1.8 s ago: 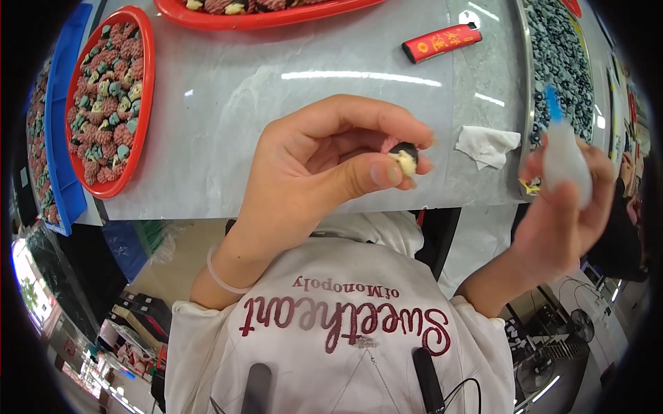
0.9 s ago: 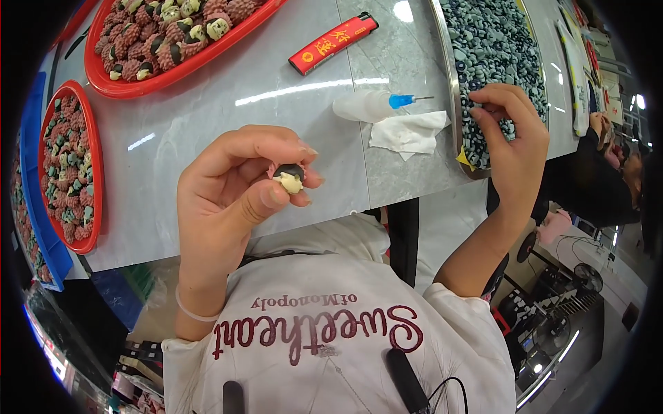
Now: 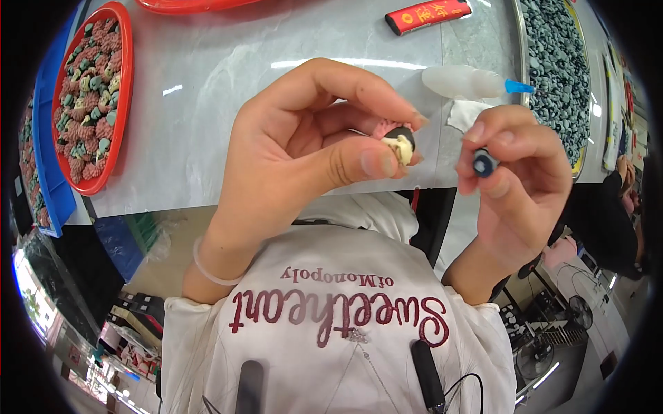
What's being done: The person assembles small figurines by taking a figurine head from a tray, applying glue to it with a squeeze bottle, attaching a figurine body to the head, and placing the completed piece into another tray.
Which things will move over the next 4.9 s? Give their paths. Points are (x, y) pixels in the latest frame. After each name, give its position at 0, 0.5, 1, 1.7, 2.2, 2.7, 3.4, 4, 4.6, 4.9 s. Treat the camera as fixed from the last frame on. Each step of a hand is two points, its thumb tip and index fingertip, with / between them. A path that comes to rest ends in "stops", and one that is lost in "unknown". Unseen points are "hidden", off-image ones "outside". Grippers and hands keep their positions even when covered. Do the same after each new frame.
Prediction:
blue-gray figurine body: (484, 162) (424, 158) (421, 149) hidden hidden hidden hidden hidden hidden hidden
left hand: (404, 163)/(384, 99) (394, 175)/(386, 114) (399, 167)/(392, 117) (94, 109)/(84, 87) (95, 85)/(90, 73) (79, 102)/(75, 87) (41, 176)/(63, 87) (54, 188)/(62, 88) (71, 117)/(58, 102) (77, 107)/(72, 88)
right hand: (486, 186)/(496, 135) (417, 170)/(450, 157) (414, 159)/(445, 150) (410, 174)/(424, 137) (430, 154)/(431, 132) (459, 152)/(461, 135) (450, 147)/(450, 133) (442, 143)/(440, 129) stops

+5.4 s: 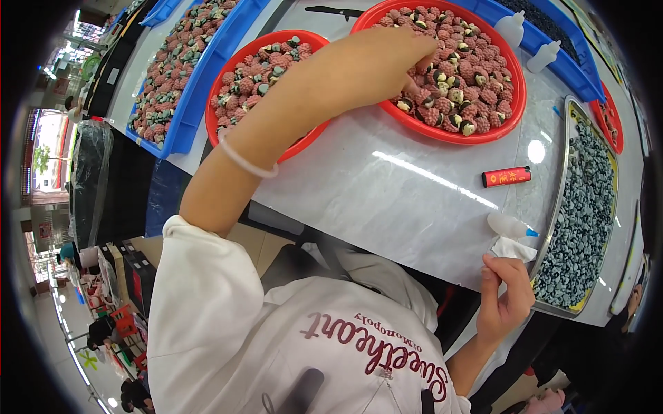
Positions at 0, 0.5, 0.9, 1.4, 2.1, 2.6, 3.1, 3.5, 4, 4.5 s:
glue squeeze bottle with blue nozzle: (509, 226) (508, 228) (530, 256) (529, 257) (539, 246) (503, 221) stops
figurine head with pink hat: hidden (464, 202) (459, 226) (461, 229) (457, 230) (456, 229) (457, 234) (460, 238) stops
left hand: (409, 74)/(419, 65) (462, 204)/(471, 193) (458, 226)/(468, 216) (464, 232)/(469, 214) (456, 230)/(462, 213) (459, 232)/(455, 215) (458, 237)/(457, 221) (462, 241)/(460, 224) (458, 244)/(462, 227) (457, 244)/(465, 226)
right hand: (488, 268)/(491, 259) (503, 238)/(518, 218) (529, 271)/(540, 234) (551, 272)/(550, 240) (539, 262)/(554, 246) (542, 240)/(556, 224) (577, 247)/(581, 245) (577, 239)/(583, 236) (575, 240)/(581, 232) (572, 275)/(578, 254)

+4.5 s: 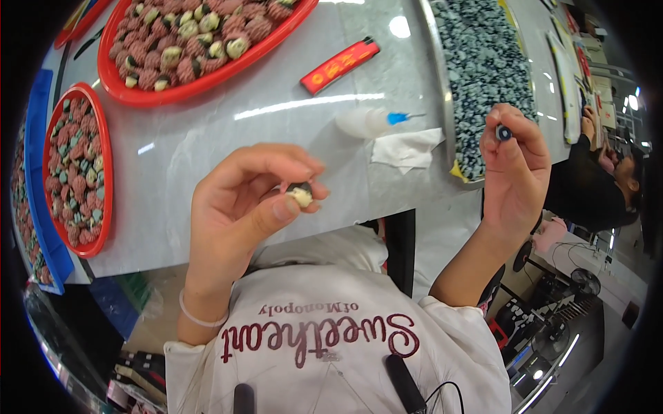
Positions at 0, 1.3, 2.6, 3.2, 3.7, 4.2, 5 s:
glue squeeze bottle with blue nozzle: (366, 122) (366, 122) (366, 122) (366, 122) (363, 120) (416, 129) (414, 171)
blue-gray figurine body: (502, 132) (326, 193) hidden hidden hidden hidden hidden
figurine head with pink hat: hidden hidden hidden hidden hidden (270, 166) (294, 183)
left hand: (295, 203)/(300, 168) (297, 216)/(297, 176) (74, 114)/(68, 82) (195, 43)/(206, 27) (229, 52)/(213, 37) (273, 184)/(262, 143) (274, 191)/(305, 155)
right hand: (512, 144)/(507, 113) (320, 211)/(339, 188) (335, 185)/(328, 175) (428, 167)/(425, 156) (381, 134)/(390, 94) (439, 145)/(429, 99) (482, 185)/(465, 122)

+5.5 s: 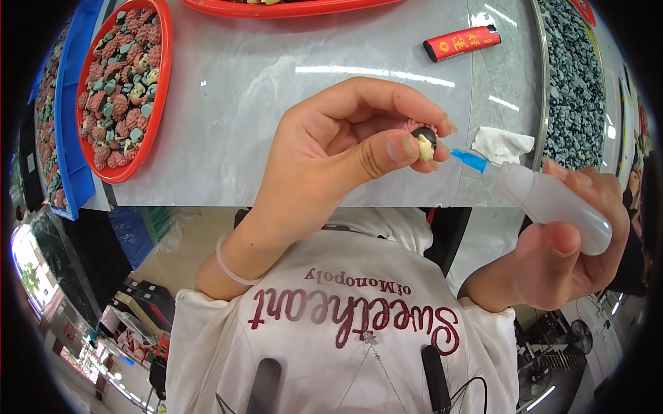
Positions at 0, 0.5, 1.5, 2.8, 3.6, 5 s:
glue squeeze bottle with blue nozzle: (549, 202) (512, 103) (502, 110) stops
figurine head with pink hat: (423, 142) (419, 148) (430, 154) (435, 165) hidden hidden
blue-gray figurine body: hidden hidden (589, 173) (456, 168) hidden hidden
left hand: (421, 143)/(428, 110) (409, 148)/(413, 118) (424, 159)/(429, 124) (443, 183)/(435, 139) (107, 87)/(99, 73) (99, 93)/(91, 76)
right hand: (533, 256)/(559, 174) (479, 114)/(514, 87) (595, 182)/(596, 155) (441, 191)/(472, 172) outside (470, 398)/outside

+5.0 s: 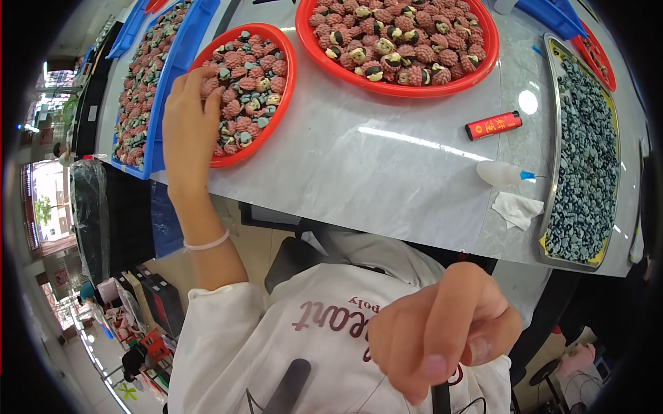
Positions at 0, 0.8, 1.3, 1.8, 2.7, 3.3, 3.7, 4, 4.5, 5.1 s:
glue squeeze bottle with blue nozzle: (500, 174) (500, 174) (494, 178) (536, 205) (529, 201) (502, 204) (525, 176) (506, 172) stops
figurine head with pink hat: hidden hidden (436, 168) (441, 176) (444, 184) (440, 178) (440, 179) (437, 183) (444, 186) (445, 188)
left hand: (218, 89)/(212, 71) (367, 65)/(375, 46) (438, 178)/(446, 153) (439, 175)/(443, 164) (446, 188)/(450, 165) (437, 178)/(445, 160) (436, 178)/(440, 162) (431, 182)/(435, 167) (442, 188)/(444, 170) (442, 191)/(443, 172)
right hand: (474, 356)/(430, 363) (531, 293)/(530, 277) (491, 186)/(503, 158) (547, 244)/(565, 191) (580, 228)/(564, 186) (535, 279)/(556, 217) (528, 198)/(557, 187) (496, 189)/(524, 167) (575, 172)/(577, 166) (550, 204)/(553, 185)

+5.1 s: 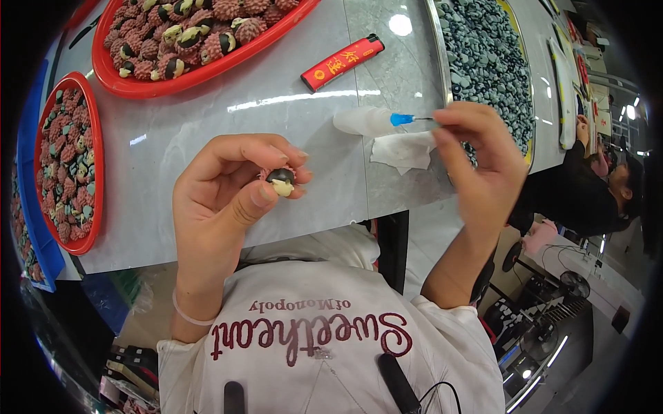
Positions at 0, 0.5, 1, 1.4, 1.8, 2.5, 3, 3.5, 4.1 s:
figurine head with pink hat: (281, 181) (283, 182) (288, 183) (289, 182) (286, 192) (297, 205) (295, 200) (202, 222) hidden
blue-gray figurine body: hidden hidden hidden (497, 98) (458, 171) (340, 200) (321, 198) (223, 237) hidden
left hand: (272, 193)/(276, 157) (276, 191)/(280, 157) (285, 192)/(284, 162) (285, 193)/(284, 162) (278, 204)/(281, 166) (292, 225)/(294, 168) (292, 221)/(291, 172) (231, 263)/(214, 187) (72, 166)/(63, 136)
right hand: (450, 132)/(448, 111) (469, 107)/(474, 92) (465, 96)/(467, 86) (509, 102)/(510, 86) (467, 183)/(468, 156) (344, 220)/(361, 179) (315, 217)/(335, 195) (321, 271)/(326, 237) (518, 45)/(511, 34)

